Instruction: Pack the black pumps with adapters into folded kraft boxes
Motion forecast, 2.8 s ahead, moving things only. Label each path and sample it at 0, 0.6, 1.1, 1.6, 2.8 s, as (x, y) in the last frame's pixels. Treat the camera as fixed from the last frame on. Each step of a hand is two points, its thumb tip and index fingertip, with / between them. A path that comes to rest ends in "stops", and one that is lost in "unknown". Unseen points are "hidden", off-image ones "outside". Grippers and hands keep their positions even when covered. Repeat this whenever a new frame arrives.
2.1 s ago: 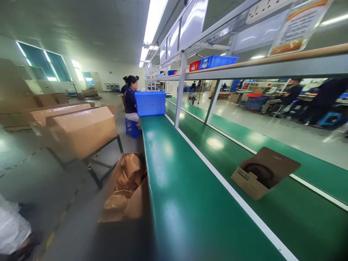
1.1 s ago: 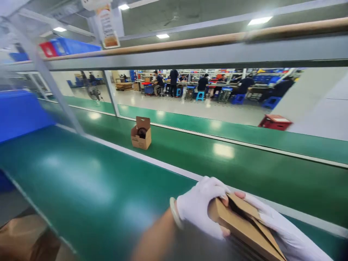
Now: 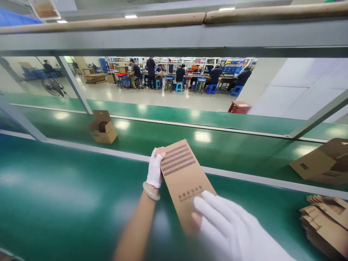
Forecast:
kraft cardboard box: (185, 183) (199, 203) (194, 208) (196, 213) (193, 196)
left hand: (164, 152)/(166, 151) (199, 187)/(206, 189) (196, 187)/(201, 192) (198, 193)/(197, 197) (193, 180)/(197, 185)
right hand: (212, 231)/(198, 215) (224, 189)/(213, 183) (212, 189)/(203, 189) (210, 190)/(217, 195) (206, 180)/(198, 185)

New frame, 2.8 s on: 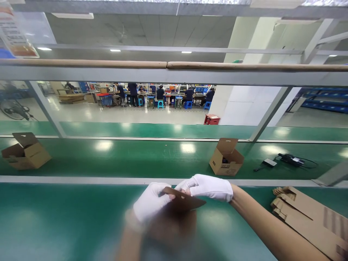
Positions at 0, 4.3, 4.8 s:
kraft cardboard box: (177, 212) (166, 199) (166, 199)
black pump with cable and adapter: (289, 159) (242, 205) (154, 237)
left hand: (176, 195)/(180, 200) (227, 210)/(229, 200) (146, 207)/(151, 187)
right hand: (186, 193)/(180, 200) (231, 221)/(217, 210) outside/(249, 243)

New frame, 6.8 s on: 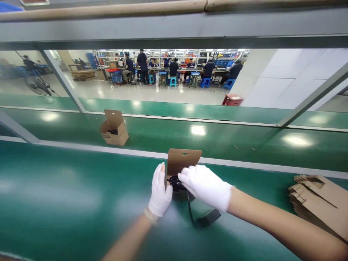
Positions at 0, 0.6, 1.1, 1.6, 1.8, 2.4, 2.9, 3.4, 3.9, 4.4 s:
black pump with cable and adapter: (177, 183) (191, 188) (186, 186) (186, 187) (187, 186) (187, 183) (188, 184) (186, 183) (181, 174) (182, 175)
left hand: (168, 183)/(165, 166) (199, 202)/(192, 178) (188, 193)/(187, 177) unknown
right hand: (187, 185)/(187, 185) outside (211, 164)/(206, 159) (192, 209)/(181, 198) (188, 222)/(181, 195) (199, 221)/(190, 213) outside (235, 182)/(225, 180) (190, 171)/(185, 169) (196, 175)/(188, 175)

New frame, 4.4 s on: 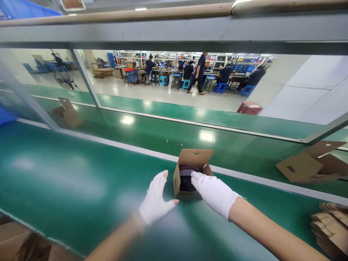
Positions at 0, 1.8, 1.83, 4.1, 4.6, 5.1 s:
black pump with cable and adapter: (188, 181) (188, 138) stops
kraft cardboard box: (334, 228) outside outside hidden hidden hidden
left hand: (174, 201)/(168, 174) (209, 163)/(202, 153) (209, 163)/(202, 153) unknown
right hand: (203, 183)/(194, 181) outside outside unknown

